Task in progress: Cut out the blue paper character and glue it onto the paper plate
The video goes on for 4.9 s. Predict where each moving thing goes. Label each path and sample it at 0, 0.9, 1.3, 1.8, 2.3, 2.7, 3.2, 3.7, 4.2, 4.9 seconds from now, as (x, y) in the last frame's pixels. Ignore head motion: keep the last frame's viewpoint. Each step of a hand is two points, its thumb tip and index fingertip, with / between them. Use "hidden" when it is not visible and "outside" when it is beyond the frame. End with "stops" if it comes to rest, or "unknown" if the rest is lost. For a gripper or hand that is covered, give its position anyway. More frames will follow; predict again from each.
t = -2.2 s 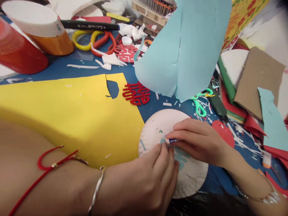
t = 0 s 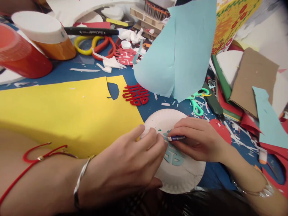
small white eraser in blue sleeve: (176, 138) (168, 142) (169, 142) (171, 140) (170, 142) (170, 140) (173, 138) (173, 140) (178, 140) (185, 137)
left hand: (162, 176)/(162, 146) (161, 176)/(161, 147) (161, 178)/(160, 148) (160, 176)/(163, 149) (162, 175)/(161, 149) (162, 175)/(163, 148) (160, 176)/(163, 147) (160, 175)/(164, 148) (161, 175)/(165, 147) (162, 175)/(169, 150)
right hand: (173, 139)/(170, 139) (171, 136)/(164, 138) (172, 137)/(166, 139) (172, 140)/(167, 139) (166, 142)/(164, 140) (167, 141)/(164, 139) (172, 139)/(167, 138) (171, 141)/(165, 139) (177, 142)/(172, 143) (179, 141)/(176, 141)

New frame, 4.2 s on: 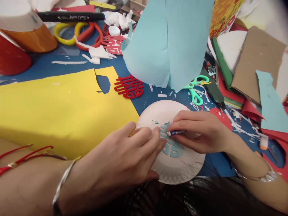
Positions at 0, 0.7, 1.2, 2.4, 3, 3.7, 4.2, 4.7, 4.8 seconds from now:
light blue paper character cutout: (170, 141) (171, 140) (170, 145) (170, 149) (170, 145) (169, 144) (170, 146) (170, 147) (172, 149)
small white eraser in blue sleeve: (176, 132) (182, 128) (168, 140) (163, 143) (170, 139) (172, 138) (168, 140) (167, 140) (163, 138)
left hand: (159, 168)/(163, 140) (160, 168)/(166, 143) (154, 163)/(166, 146) (154, 157)/(162, 143) (152, 160)/(162, 144) (151, 158)/(161, 145) (153, 159)/(161, 144) (153, 159)/(165, 144) (152, 163)/(165, 149)
right hand: (175, 134)/(169, 135) (176, 133)/(173, 133) (167, 141)/(163, 140) (167, 136)/(162, 140) (169, 137)/(163, 136) (171, 136)/(166, 136) (167, 138)/(163, 138) (167, 141)/(163, 139) (165, 139)/(160, 138)

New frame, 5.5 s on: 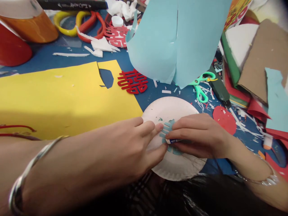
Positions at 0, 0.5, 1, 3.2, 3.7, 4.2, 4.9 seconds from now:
light blue paper character cutout: (168, 133) (173, 148) (167, 131) hidden hidden (176, 136) (177, 135)
small white eraser in blue sleeve: (172, 141) (167, 140) (172, 147) (174, 154) (171, 153) (188, 151) (190, 157)
left hand: (153, 157)/(160, 146) (151, 154)/(160, 146) (153, 151)/(157, 143) unknown
right hand: (171, 142)/(168, 140) (168, 141)/(164, 137) (175, 149)/(166, 147) (175, 150)/(168, 149) (175, 151)/(169, 150) (187, 154)/(179, 150) (191, 159)/(184, 157)

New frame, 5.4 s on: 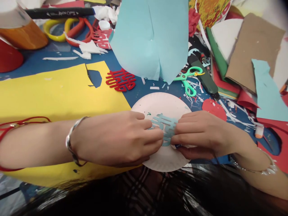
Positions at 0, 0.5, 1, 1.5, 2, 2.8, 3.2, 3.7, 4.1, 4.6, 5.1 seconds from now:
small white eraser in blue sleeve: (176, 146) (170, 144) (173, 144) (175, 141) (170, 139) (183, 133) (180, 142) (176, 141) (173, 134) (176, 134) (185, 137)
left hand: (154, 153)/(156, 143) (151, 153)/(151, 150) (149, 151)/(151, 150) (153, 152)/(155, 148) (155, 162)/(158, 150) (152, 161)/(160, 149) (155, 157)/(159, 150) (156, 155)/(159, 150) (153, 152)/(157, 150) (152, 153)/(157, 152) (150, 152)/(159, 153)
right hand: (177, 147)/(176, 148) (173, 145)/(167, 143) (172, 147)/(168, 143) (176, 140)/(170, 139) (173, 140)/(166, 137) (181, 135)/(177, 134) (178, 142)/(177, 143) (179, 142)/(177, 144) (177, 134)/(172, 132) (178, 135)/(173, 133) (183, 136)/(178, 136)

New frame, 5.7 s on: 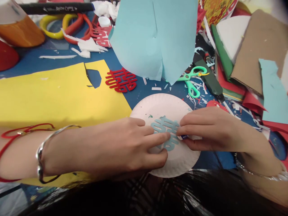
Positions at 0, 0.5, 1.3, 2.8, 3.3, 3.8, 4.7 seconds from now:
small white eraser in blue sleeve: (183, 137) (184, 133) (180, 135) (174, 139) (172, 131) (175, 131) (174, 131)
left hand: (151, 156)/(160, 157) (150, 157)/(161, 157) (151, 158)/(159, 157) (149, 162)/(156, 160) (148, 163)/(156, 160) (150, 158)/(159, 157) (150, 159)/(163, 156)
right hand: (185, 138)/(181, 138) (184, 133)/(180, 134) (183, 134)/(180, 135) (176, 134)/(174, 136) (175, 131)/(171, 132) stops

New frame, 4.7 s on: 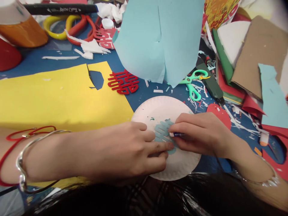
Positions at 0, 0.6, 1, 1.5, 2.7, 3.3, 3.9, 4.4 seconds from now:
light blue paper character cutout: (166, 135) (169, 139) (145, 98) (144, 74) (150, 104) (153, 118) (156, 116) (156, 116)
small white eraser in blue sleeve: (176, 134) (189, 121) (199, 74) (194, 70) (195, 93) (175, 112) (168, 123) (168, 125)
left hand: (152, 161)/(164, 159) (158, 161)/(164, 155) (162, 99)/(155, 94) (162, 72)/(152, 83) (160, 94)/(139, 110) (148, 120)/(157, 124) (146, 125)/(143, 129) (148, 125)/(146, 128)
right hand: (175, 135)/(172, 134) (172, 125)/(188, 126) (166, 84)/(199, 82) (156, 71)/(182, 79) (166, 104)/(182, 100) (169, 117)/(162, 115) (164, 126)/(163, 128) (165, 127)/(164, 129)

